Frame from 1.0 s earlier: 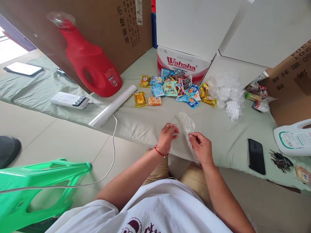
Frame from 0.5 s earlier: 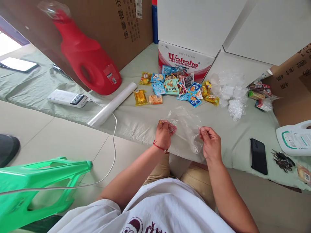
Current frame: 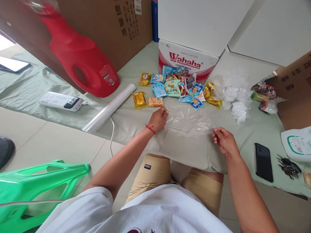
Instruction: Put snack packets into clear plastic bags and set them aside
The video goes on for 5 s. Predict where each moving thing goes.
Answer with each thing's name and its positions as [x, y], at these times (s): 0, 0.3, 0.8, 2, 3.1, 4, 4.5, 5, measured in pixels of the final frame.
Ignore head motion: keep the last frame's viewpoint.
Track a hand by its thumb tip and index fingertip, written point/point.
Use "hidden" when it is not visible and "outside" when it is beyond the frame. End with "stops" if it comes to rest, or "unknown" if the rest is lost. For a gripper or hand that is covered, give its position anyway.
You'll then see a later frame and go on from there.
clear plastic sheet: [189, 123] [190, 122] [196, 122] [195, 141] [191, 126] [187, 131] [187, 131] [180, 134]
left hand: [168, 112]/[166, 115] [174, 111]/[171, 106] [176, 133]/[180, 134] [168, 136]/[177, 132] [177, 114]/[178, 102] [170, 118]/[167, 120] [158, 120]/[154, 122] [160, 138]/[154, 140]
right hand: [213, 129]/[214, 132] [211, 128]/[213, 130] [215, 128]/[217, 130] [218, 153]/[213, 141] [200, 126]/[202, 129] [207, 130]/[206, 133] [216, 136]/[216, 139] [194, 131]/[190, 126]

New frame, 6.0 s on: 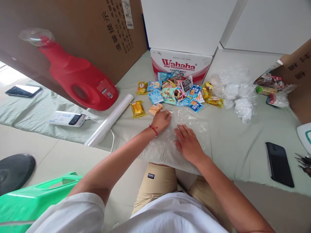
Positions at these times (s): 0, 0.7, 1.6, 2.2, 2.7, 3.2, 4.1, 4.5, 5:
orange snack packet: [155, 109] [155, 109] [152, 109] [195, 124] [187, 131] [187, 131] [185, 132] [184, 132] hidden
blue snack packet: [195, 106] [195, 106] [195, 106] [195, 106] [195, 106] [192, 113] [184, 128] stops
left hand: [171, 115]/[172, 117] [174, 131]/[174, 122] [173, 126]/[172, 119] [173, 125]/[172, 116] [171, 124]/[172, 116] unknown
right hand: [177, 141]/[174, 130] [193, 131]/[192, 122] [154, 111]/[152, 105] [191, 127]/[193, 119] [196, 103]/[199, 104] unknown

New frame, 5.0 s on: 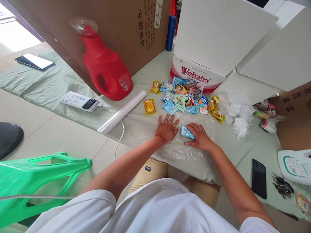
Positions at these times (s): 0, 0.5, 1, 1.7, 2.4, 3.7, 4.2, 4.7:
clear plastic sheet: [186, 142] [186, 142] [186, 142] [192, 131] [191, 127] [191, 131] [191, 133] [194, 133]
right hand: [187, 141]/[185, 126] [192, 139]/[190, 125] [206, 162]/[203, 156] [211, 140]/[208, 141] [210, 121]/[209, 121] [194, 137]/[186, 132] [193, 140]/[185, 136] [192, 143]/[187, 139]

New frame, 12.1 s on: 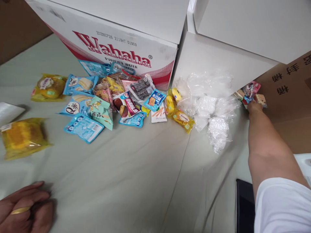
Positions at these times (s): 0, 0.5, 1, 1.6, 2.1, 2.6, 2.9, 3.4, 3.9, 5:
clear plastic sheet: [219, 133] [219, 133] [203, 142] [171, 160] [160, 164] [153, 157] [159, 158] [150, 172] [154, 163] [144, 191]

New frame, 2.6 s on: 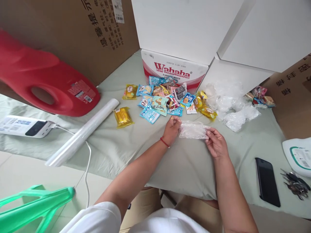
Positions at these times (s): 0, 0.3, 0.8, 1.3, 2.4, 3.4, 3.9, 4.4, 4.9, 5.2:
clear plastic sheet: [193, 131] [197, 133] [193, 140] [194, 134] [193, 147] [175, 144] [187, 146] [187, 142] [183, 149] [193, 154]
yellow cake packet: [123, 117] [123, 117] [123, 117] [123, 117] [123, 117] [123, 117] [123, 117] [123, 117] [123, 117] [131, 102]
left hand: [183, 119]/[179, 122] [184, 123]/[181, 115] [189, 130]/[190, 122] [179, 116]/[178, 122] [182, 121]/[181, 129] [167, 116]/[167, 125] [166, 106]/[162, 109] [164, 146]/[167, 150] [157, 143]/[161, 147] [133, 105]/[137, 104]
right hand: [207, 132]/[207, 129] [211, 131]/[212, 130] [205, 134]/[204, 134] [218, 140]/[219, 139] [217, 142]/[217, 142] [174, 158]/[183, 139] [200, 119]/[203, 121] [199, 121]/[200, 122] [204, 133]/[199, 129] [160, 158]/[157, 148]

